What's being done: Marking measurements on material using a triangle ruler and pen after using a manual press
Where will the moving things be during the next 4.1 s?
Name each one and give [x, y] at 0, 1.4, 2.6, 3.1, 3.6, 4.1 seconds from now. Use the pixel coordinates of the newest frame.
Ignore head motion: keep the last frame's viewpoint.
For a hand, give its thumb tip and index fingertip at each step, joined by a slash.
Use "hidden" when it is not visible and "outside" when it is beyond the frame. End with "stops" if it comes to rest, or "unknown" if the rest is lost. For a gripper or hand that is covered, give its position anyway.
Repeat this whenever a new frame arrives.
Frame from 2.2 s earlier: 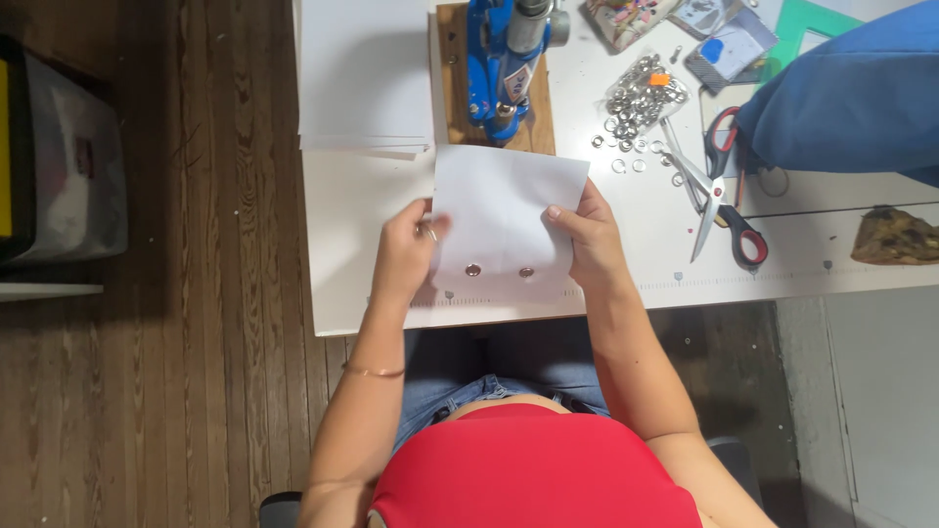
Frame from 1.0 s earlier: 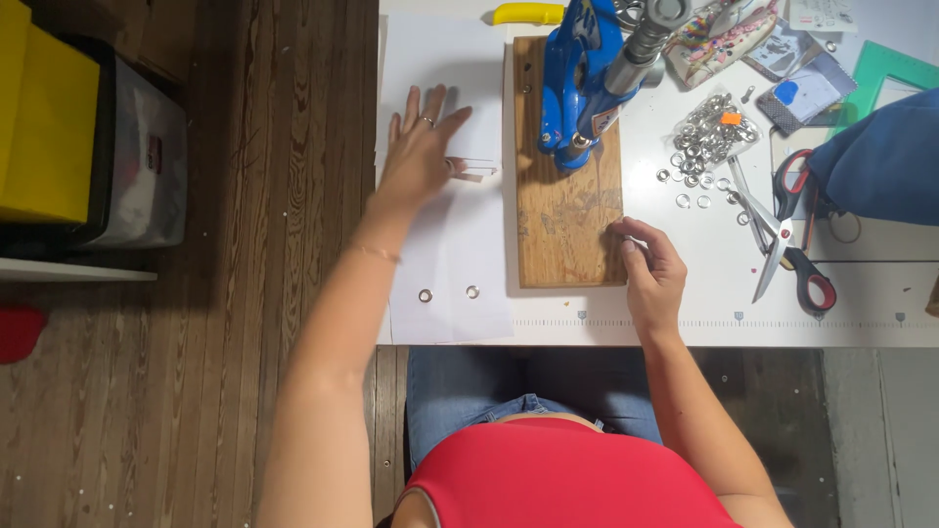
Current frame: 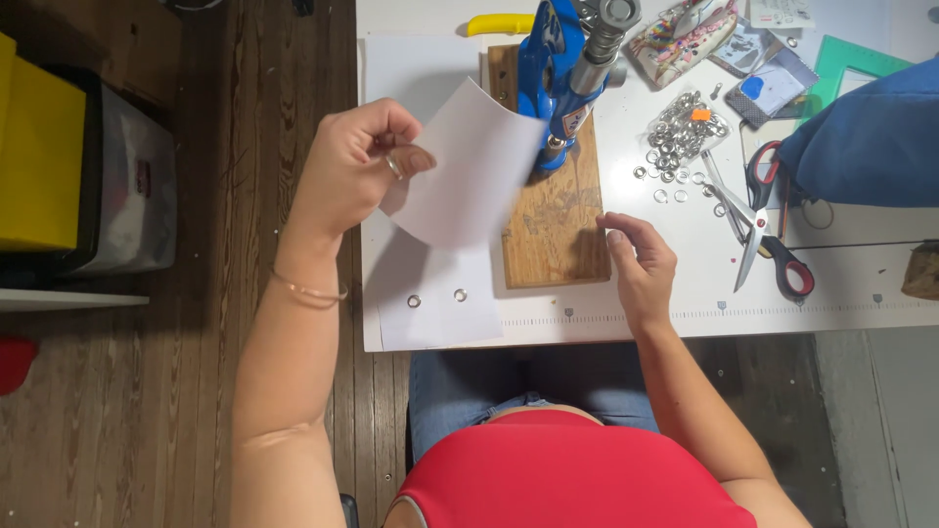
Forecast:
plain white paper sheet: [467, 167] [534, 228] [523, 255] stops
left hand: [437, 155]/[414, 151] [473, 233]/[465, 222] [552, 266]/[573, 242] [541, 270]/[564, 248] [545, 274]/[568, 248] [536, 277]/[568, 246]
right hand: [616, 231]/[607, 211] [598, 223]/[600, 211] [604, 243]/[587, 258] [607, 247]/[582, 260] [607, 249]/[585, 261] [585, 269]/[590, 267]

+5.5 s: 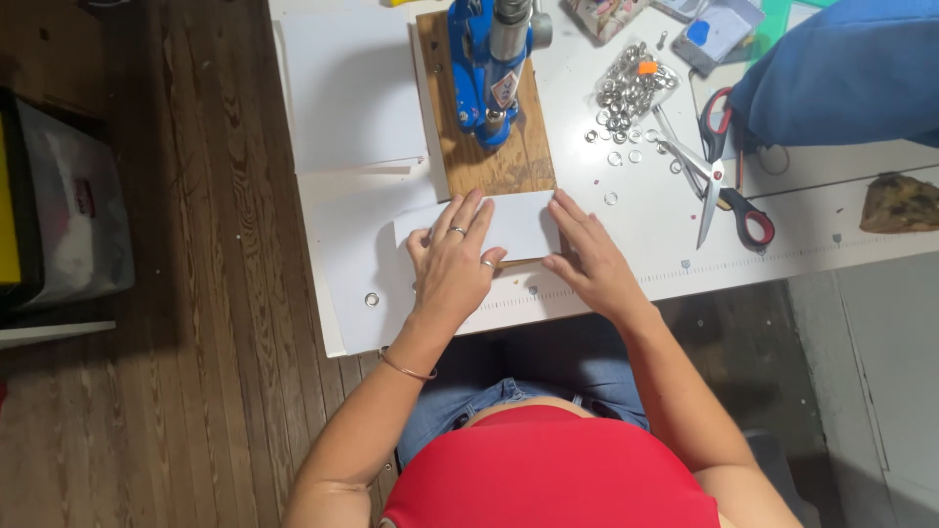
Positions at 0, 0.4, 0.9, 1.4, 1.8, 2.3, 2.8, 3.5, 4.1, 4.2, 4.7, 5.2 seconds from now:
plain white paper sheet: [478, 232] [483, 232] [487, 234] [488, 234] [488, 236] [488, 235] [482, 210] [484, 178] [482, 177] [481, 179] [479, 185] [474, 162]
clear ballpoint pen: [676, 150] [676, 150] [676, 150] [673, 130] [681, 107] [805, 138] [642, 206] outside outside outside [564, 252] [580, 265]
green triangle ruler: [775, 18] [775, 18] [775, 18] [775, 18] [775, 18] [775, 18] [775, 18] outside outside outside [640, 181] [616, 262]
left hand: [504, 250]/[491, 203] [514, 253]/[508, 213] [518, 257]/[513, 213] [525, 270]/[529, 221] [523, 266]/[530, 222] [523, 265]/[529, 221] [525, 234]/[524, 196] [520, 200]/[537, 168] [515, 200]/[532, 166] [518, 200]/[530, 167] [516, 207]/[525, 180] [551, 313]/[520, 269]
right hand: [539, 258]/[548, 202] [550, 256]/[559, 212] [561, 252]/[562, 221] [682, 122]/[678, 119] [661, 102]/[661, 79] [762, 166]/[791, 177] [621, 233]/[636, 189] outside outside outside [535, 277]/[569, 257] [559, 292]/[577, 288]

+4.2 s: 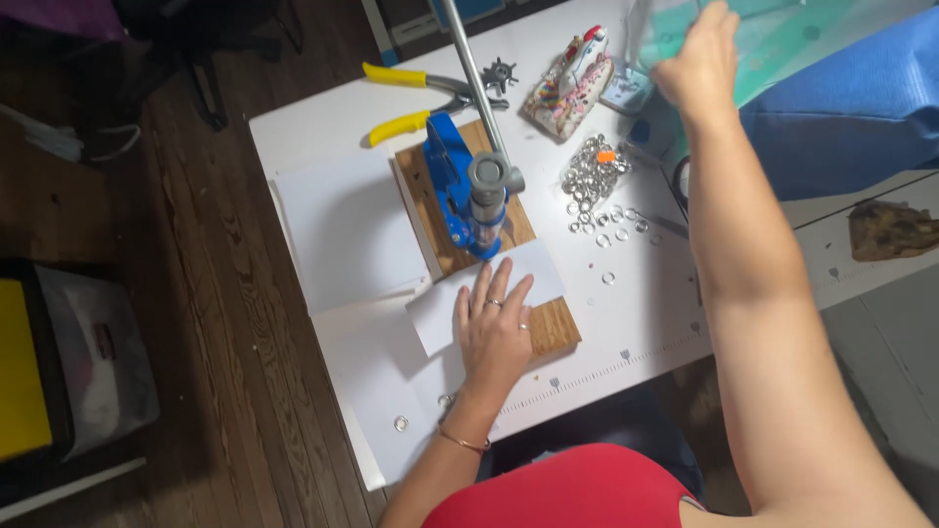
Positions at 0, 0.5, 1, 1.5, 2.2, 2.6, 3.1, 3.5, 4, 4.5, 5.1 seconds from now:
plain white paper sheet: [486, 296] [484, 298] [475, 278] [475, 278] [478, 298] [470, 311] [381, 322] [393, 324] stops
clear ballpoint pen: [699, 64] [580, 363] [599, 365] [726, 275] [576, 237] [557, 264] [438, 351] [422, 380] [643, 281] [613, 315] [632, 273]
green triangle ruler: [770, 44] [639, 308] [635, 381] [630, 368] [622, 375] [621, 374] [615, 364] [616, 359] [619, 368] [622, 363] [620, 359]
left hand: [524, 310]/[530, 279] [524, 313]/[527, 287] [581, 414]/[540, 371] [566, 400]/[558, 363] [561, 399]/[554, 360] [563, 400]/[556, 362] [555, 401]/[551, 401] [557, 405]/[564, 401] [560, 397]/[548, 359] stops
right hand: [674, 72]/[696, 30] [559, 389]/[587, 368] [584, 390]/[601, 387] [711, 266]/[675, 277] [538, 250]/[566, 227] [529, 270]/[538, 267] [423, 353]/[428, 362] [426, 396]/[415, 381] [608, 303]/[608, 282] [591, 345]/[584, 311] [605, 283]/[599, 273]

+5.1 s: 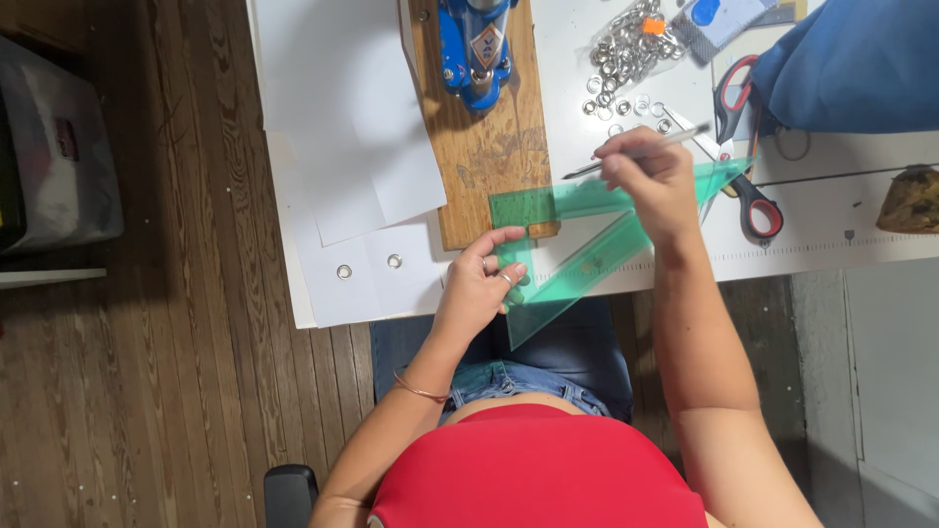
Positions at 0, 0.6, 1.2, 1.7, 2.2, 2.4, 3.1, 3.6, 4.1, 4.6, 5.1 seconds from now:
clear ballpoint pen: [635, 153] [611, 160] [576, 166] [538, 165] [544, 168] [587, 159] [571, 144] [546, 159] [546, 162] [547, 163] [628, 184]
right hand: [602, 159]/[598, 150] [586, 162]/[581, 159] [552, 170]/[550, 165] [512, 175]/[508, 166] [518, 178]/[516, 170] [562, 168]/[561, 163] [529, 169]/[531, 162] [515, 180]/[517, 173] [515, 184]/[517, 178] [515, 183]/[515, 176] [606, 195]/[611, 174]

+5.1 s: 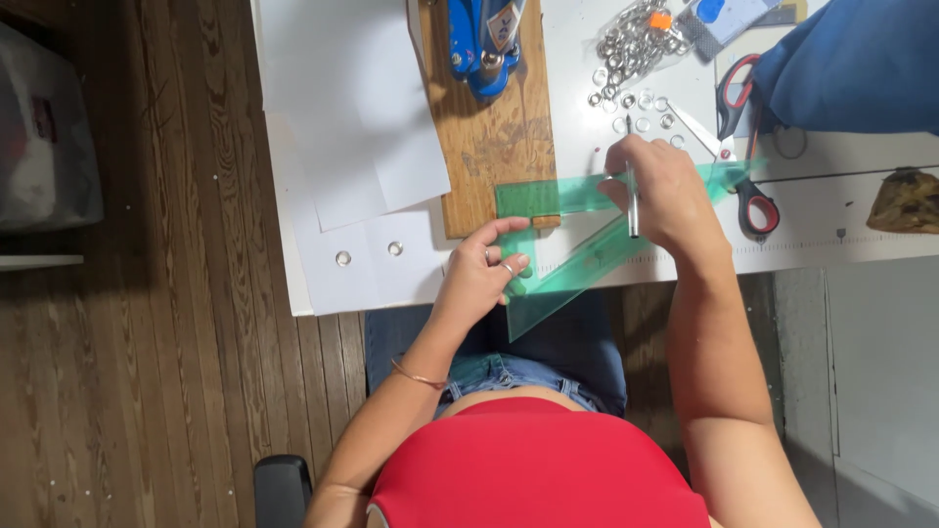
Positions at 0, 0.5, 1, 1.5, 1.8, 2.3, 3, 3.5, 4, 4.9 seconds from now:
clear ballpoint pen: [631, 176] [528, 289] [642, 270] [626, 251] [565, 217] [554, 217] [559, 212] [543, 203] [560, 202] [544, 201]
green triangle ruler: [591, 229] [443, 254] [450, 271] stops
left hand: [521, 261]/[523, 226] [455, 197]/[442, 178] [460, 212]/[435, 184] [459, 208]/[430, 187] stops
right hand: [609, 186]/[614, 165] [496, 285]/[522, 279] [624, 255]/[604, 233] [581, 241]/[590, 236] [525, 216]/[528, 214] [517, 214]/[521, 216] [520, 210]/[525, 209] [516, 198]/[512, 198] [529, 200]/[528, 199] [516, 196]/[515, 197]

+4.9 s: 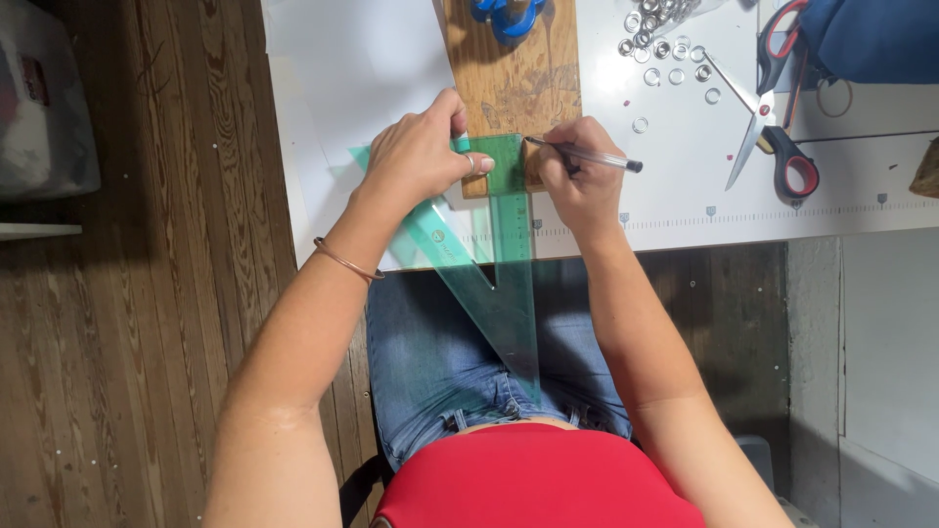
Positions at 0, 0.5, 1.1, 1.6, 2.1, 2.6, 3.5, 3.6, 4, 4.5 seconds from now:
clear ballpoint pen: [582, 153] [581, 152] [583, 172] [586, 178] [599, 171] [618, 166] [617, 163] [617, 163] [606, 173] [592, 170]
green triangle ruler: [471, 232] [470, 230] [469, 230] [471, 230] [416, 247] [465, 229] stops
left hand: [487, 164]/[453, 134] [487, 164]/[453, 134] [489, 165]/[454, 134] [489, 165]/[454, 134] [413, 186]/[381, 153] [477, 156]/[456, 139] [485, 155]/[455, 132] stops
right hand: [552, 147]/[552, 147] [551, 145]/[550, 146] [552, 166]/[551, 165] [556, 176]/[553, 175] [559, 167]/[559, 169] [573, 161]/[575, 162] [574, 160]/[577, 159] [575, 162]/[578, 158] [564, 172]/[566, 173] [556, 168]/[558, 169]

